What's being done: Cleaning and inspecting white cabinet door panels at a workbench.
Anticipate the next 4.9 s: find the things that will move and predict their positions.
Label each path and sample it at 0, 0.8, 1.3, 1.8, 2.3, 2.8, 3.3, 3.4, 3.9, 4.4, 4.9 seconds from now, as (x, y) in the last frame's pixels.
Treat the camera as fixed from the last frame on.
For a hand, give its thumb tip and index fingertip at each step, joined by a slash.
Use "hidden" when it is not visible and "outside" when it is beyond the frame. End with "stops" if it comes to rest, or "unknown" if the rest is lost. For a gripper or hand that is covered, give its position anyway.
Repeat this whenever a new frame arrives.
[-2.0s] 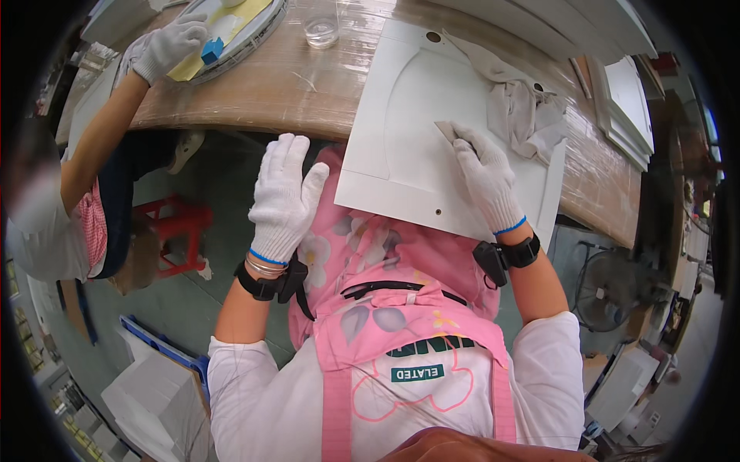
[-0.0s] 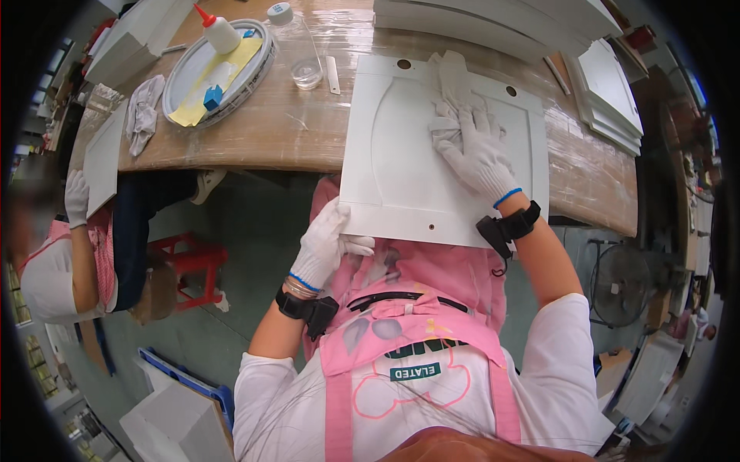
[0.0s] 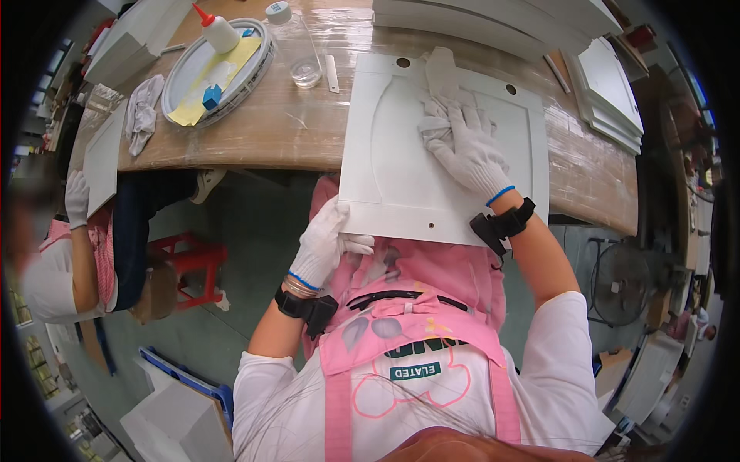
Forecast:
white cabinet door panel: (444, 148) (450, 153) (451, 158) (458, 159) (458, 159) (460, 158) (457, 158) (462, 158) (460, 149) (463, 127) (463, 127)
white wiping cloth: (449, 106) (421, 169) (557, 188) (587, 229) (544, 212) (544, 214) (546, 221) (550, 212) (514, 306) (466, 250) (522, 177)
left hand: (339, 202)/(357, 201) (344, 202)/(359, 203) (336, 200)/(351, 204) (332, 197)/(347, 200) (327, 197)/(340, 201) (330, 197)/(341, 201) (328, 196)/(342, 200) (334, 195)/(346, 199) (343, 195)/(359, 197) (295, 101)/(262, 90) (312, 61)/(277, 36)
right hand: (445, 130)/(459, 106) (395, 181)/(396, 154) (552, 196)/(551, 184) (582, 219)/(586, 215) (545, 219)/(546, 212) (546, 220)/(544, 211) (549, 219)/(545, 214) (551, 215)/(548, 211) (516, 273)/(505, 269) (491, 213)/(471, 218) (546, 149)/(541, 141)

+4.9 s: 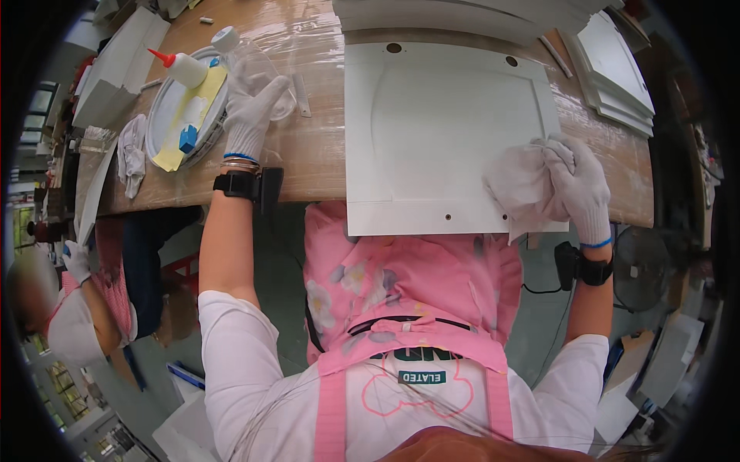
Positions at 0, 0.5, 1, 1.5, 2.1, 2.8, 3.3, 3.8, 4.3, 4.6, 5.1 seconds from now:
white wiping cloth: (524, 187) (510, 167) (510, 165) (510, 167) (511, 169) (508, 170) (477, 200) (412, 218) (398, 197) (383, 197) (376, 202)
clear plastic bottle with white cap: (257, 75) (310, 219) (302, 230) (329, 223) (316, 152) (317, 88) (229, 119) (235, 117) stops
left hand: (284, 83)/(245, 61) (287, 219)/(287, 179) (268, 222)/(286, 189) (290, 212)/(311, 178) (270, 153)/(284, 118) (282, 99)/(289, 67) (263, 108)/(224, 101) (362, 222)/(374, 233) (371, 222)/(380, 234) (373, 222)/(381, 241) (376, 229)/(383, 247)
right hand: (550, 155)/(545, 144) (508, 153)/(513, 130) (507, 153)/(512, 130) (507, 154)/(512, 132) (508, 157)/(513, 134) (506, 159)/(511, 135) (481, 174)/(483, 147) (402, 221)/(396, 205) (389, 201)/(383, 185) (382, 211)/(374, 191) (370, 194)/(360, 181)

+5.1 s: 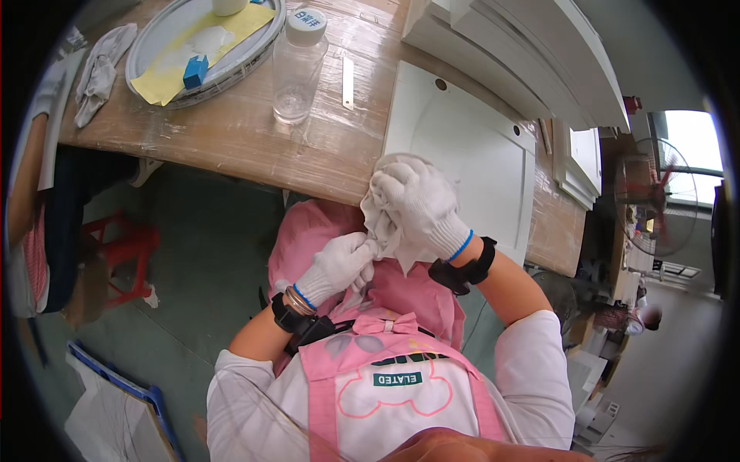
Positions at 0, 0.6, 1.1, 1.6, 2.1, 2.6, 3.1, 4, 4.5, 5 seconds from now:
white cabinet door panel: (460, 165) (456, 181) (448, 184) (447, 188) (443, 184) (441, 181) (450, 187) stops
white wiping cloth: (391, 217) (370, 139) (370, 149) (399, 140) (438, 136) (473, 142) (506, 170) (510, 189) (507, 171) (509, 189)
left hand: (376, 241)/(373, 259) (385, 246)/(386, 241) (383, 235)/(385, 231) (375, 235)/(378, 228) (371, 233)/(372, 231) (357, 232)/(358, 225) (357, 230)/(360, 217) stops
right hand: (385, 208)/(380, 192) (388, 116)/(387, 106) (387, 118)/(385, 112) (419, 114)/(416, 109) (445, 116)/(449, 108) (484, 129)/(485, 125) (519, 159)/(518, 151) (518, 174)/(520, 165) (516, 157)/(520, 149) (515, 165)/(519, 157)

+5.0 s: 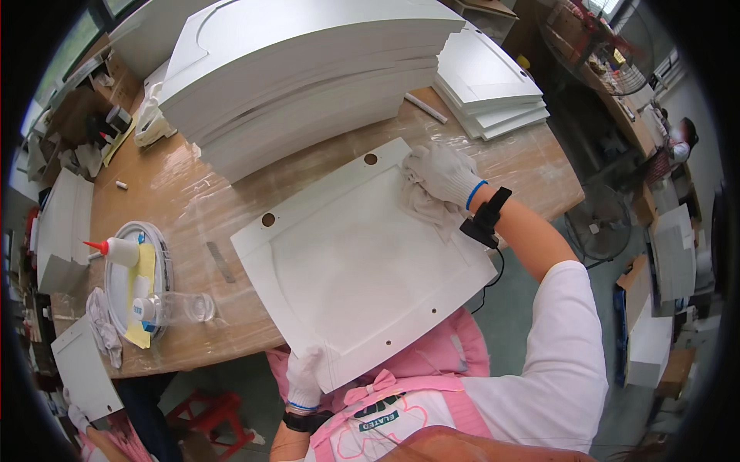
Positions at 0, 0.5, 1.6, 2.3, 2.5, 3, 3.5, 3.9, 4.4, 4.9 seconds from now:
white cabinet door panel: (360, 260) (359, 259) (353, 255) (351, 255) (352, 253) (353, 251) (357, 253) (354, 255) (341, 282) (341, 282)
white wiping cloth: (428, 196) (418, 180) (512, 290) (484, 261) (481, 252) (486, 255) (479, 251) (460, 342) (454, 343) (493, 235)
clear plastic bottle with white cap: (175, 307) (175, 307) (175, 307) (175, 307) (175, 307) (175, 307) (175, 307) (175, 307) (175, 307) (180, 264)
left hand: (312, 351)/(311, 337) (312, 351)/(312, 338) (295, 341)/(295, 325) (296, 337)/(297, 326) (296, 337)/(298, 325) (295, 335)/(297, 324) (297, 332)/(304, 320) (316, 356)/(320, 341) (182, 318)/(145, 321) (200, 270)/(170, 241)
right hand: (413, 170)/(411, 158) (411, 161)/(407, 152) (508, 272)/(506, 265) (479, 252)/(474, 246) (477, 251)/(474, 245) (484, 251)/(476, 240) (476, 254)/(475, 249) (456, 326)/(445, 331) (449, 306)/(444, 322) (515, 203)/(501, 197)

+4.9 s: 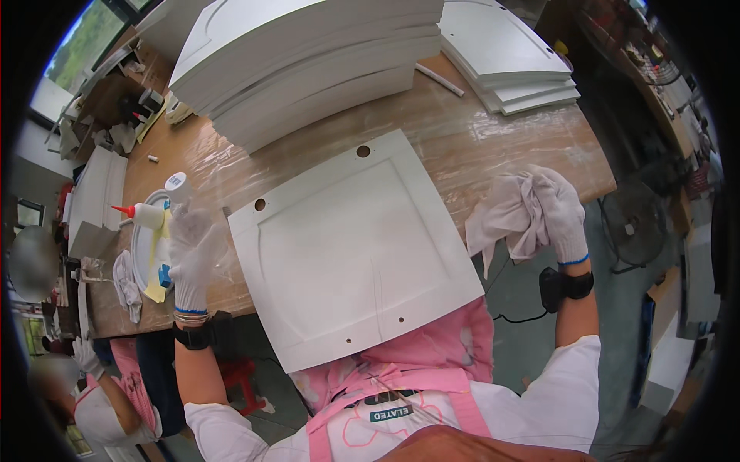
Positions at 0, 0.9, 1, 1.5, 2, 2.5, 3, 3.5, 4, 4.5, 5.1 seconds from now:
white cabinet door panel: (351, 248) (351, 248) (351, 248) (351, 248) (351, 248) (351, 248) (351, 248) (358, 256) (362, 263) stops
white wiping cloth: (509, 215) (515, 173) (517, 172) (515, 171) (517, 173) (514, 171) (508, 169) (431, 188) (423, 166) (428, 170) (400, 145)
clear plastic bottle with white cap: (197, 219) (359, 161) (361, 154) (360, 144) (344, 152) (196, 181) stops
left hand: (216, 227)/(192, 200) (347, 165)/(346, 135) (351, 166)/(348, 134) (341, 155)/(343, 123) (325, 164)/(322, 132) (209, 169)/(178, 167) (224, 179)/(192, 178) (289, 311)/(251, 286) (294, 316)/(252, 291) stops
right hand: (533, 180)/(520, 175) (487, 177)/(489, 163) (487, 177)/(490, 163) (485, 176)/(489, 163) (488, 177)/(490, 162) (499, 174)/(502, 152) (509, 168)/(508, 146) (433, 190)/(424, 170) (421, 159)/(416, 146) (418, 151)/(422, 144) (395, 134)/(401, 127)

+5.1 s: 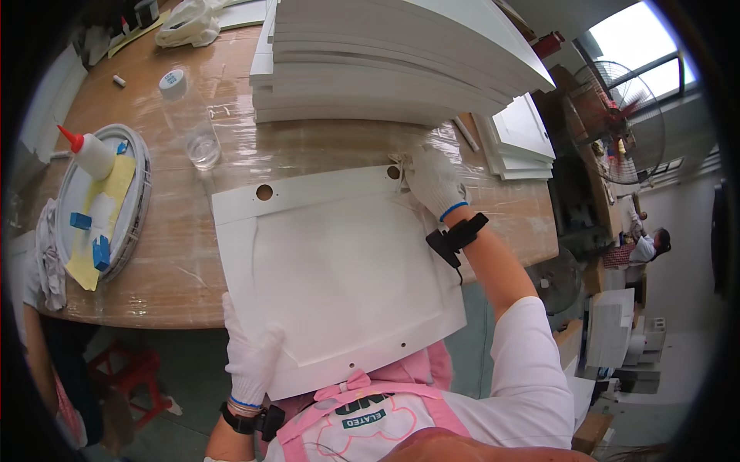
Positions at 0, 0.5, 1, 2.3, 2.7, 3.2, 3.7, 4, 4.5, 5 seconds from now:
white cabinet door panel: (338, 277) (334, 275) (333, 271) (328, 265) (332, 269) (340, 257) (340, 252) (347, 253) (330, 257) (328, 240)
white wiping cloth: (410, 173) (389, 170) (429, 177) (424, 182) (424, 185) (360, 210) (293, 204) (289, 363) (506, 241) (486, 221)
left hand: (271, 330)/(220, 294) (269, 332)/(224, 295) (270, 327)/(223, 292) (261, 325)/(218, 287) (264, 326)/(219, 290) (261, 309)/(225, 282) (260, 365)/(282, 349) (221, 364)/(270, 341) (248, 363)/(262, 349) (248, 362)/(261, 348)
right hand: (411, 162)/(416, 157) (389, 155)/(395, 153) (420, 172)/(421, 167) (422, 182)/(423, 172) (427, 183)/(426, 176) (346, 204)/(346, 196) (290, 204)/(295, 172) (287, 382)/(261, 364) (503, 245)/(506, 230) (464, 271)/(460, 255)

